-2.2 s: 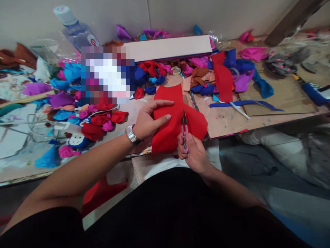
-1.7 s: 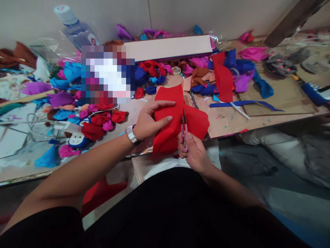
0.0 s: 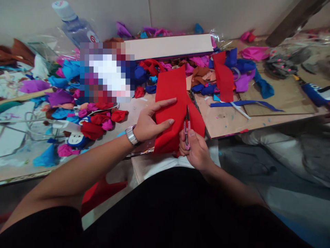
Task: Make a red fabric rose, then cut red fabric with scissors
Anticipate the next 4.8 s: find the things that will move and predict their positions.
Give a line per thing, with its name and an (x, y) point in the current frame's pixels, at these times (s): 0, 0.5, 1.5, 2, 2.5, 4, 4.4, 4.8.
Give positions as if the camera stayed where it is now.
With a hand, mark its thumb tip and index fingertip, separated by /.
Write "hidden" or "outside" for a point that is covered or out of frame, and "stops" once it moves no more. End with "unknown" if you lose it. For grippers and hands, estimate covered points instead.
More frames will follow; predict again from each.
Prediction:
left hand: (176, 123)/(175, 101) (177, 124)/(175, 101) (174, 117)/(174, 103) (172, 116)/(171, 98) (173, 117)/(172, 98) (174, 119)/(172, 97) stops

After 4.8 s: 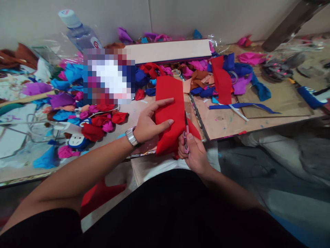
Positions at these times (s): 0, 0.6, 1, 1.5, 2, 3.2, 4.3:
left hand: (175, 123)/(173, 102) (173, 117)/(171, 106) stops

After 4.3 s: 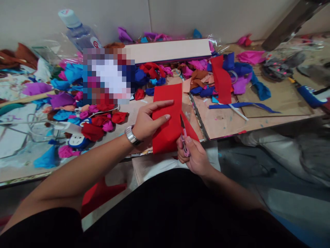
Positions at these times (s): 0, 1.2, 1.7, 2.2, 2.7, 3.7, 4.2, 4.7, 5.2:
large red fabric sheet: (174, 120) (165, 117) (167, 114) (169, 118) (170, 119) (171, 118) (171, 121) stops
pink-handled snip scissors: (184, 136) (182, 133) (180, 140) (184, 138) (180, 142) (180, 137) (181, 135) (180, 139) (178, 137)
left hand: (173, 116)/(172, 103) (157, 99)/(155, 90) (163, 108)/(157, 84) (168, 115)/(165, 90) (169, 116)/(168, 92) (170, 118)/(169, 92) (171, 118)/(169, 94) (173, 120)/(170, 97) (172, 120)/(165, 90)
right hand: (186, 135)/(180, 148) (185, 134)/(179, 145) (183, 135)/(176, 150) (187, 138)/(178, 150) (182, 138)/(174, 151) (183, 134)/(174, 148) (183, 134)/(176, 147) (178, 140)/(172, 151) (178, 139)/(172, 149)

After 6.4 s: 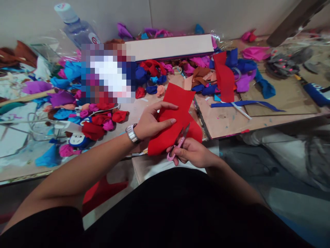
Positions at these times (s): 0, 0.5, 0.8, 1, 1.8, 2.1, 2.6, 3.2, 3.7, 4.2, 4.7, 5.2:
pink-handled snip scissors: (179, 143) (178, 142) (178, 142) (178, 141) (179, 142) (179, 142) (180, 140) (179, 140) (181, 138) (182, 137) (183, 136) (184, 134)
right hand: (173, 150)/(167, 156) (171, 150)/(172, 160) (171, 149)/(170, 159) (171, 149)/(170, 158) (174, 148)/(169, 156) (173, 148)/(169, 156) (175, 145)/(171, 154) (175, 144)/(172, 154) (177, 143)/(174, 155) (177, 142)/(175, 153) (178, 140)/(176, 152) (179, 139)/(176, 151)

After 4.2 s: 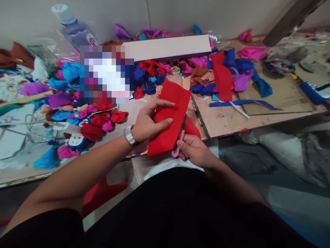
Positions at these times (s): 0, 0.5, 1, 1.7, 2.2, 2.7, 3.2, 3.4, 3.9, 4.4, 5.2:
right hand: (176, 141)/(174, 152) (178, 139)/(175, 151) (178, 138)/(175, 151) (176, 141)/(175, 153) (175, 143)/(174, 155) (177, 141)/(175, 153) (178, 139)/(177, 150) (179, 138)/(177, 150) (178, 139)/(176, 150) (178, 138)/(176, 149) (178, 135)/(178, 145)

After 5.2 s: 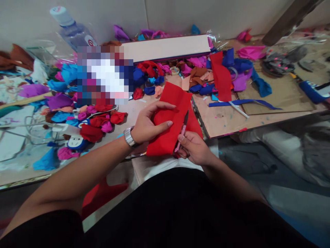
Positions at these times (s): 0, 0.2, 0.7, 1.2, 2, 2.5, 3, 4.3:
right hand: (177, 135)/(177, 146) (178, 134)/(178, 146) (178, 135)/(178, 146) (178, 135)/(178, 146) (177, 137)/(176, 148) (179, 137)/(178, 148) (179, 133)/(180, 143) (181, 135)/(180, 139)

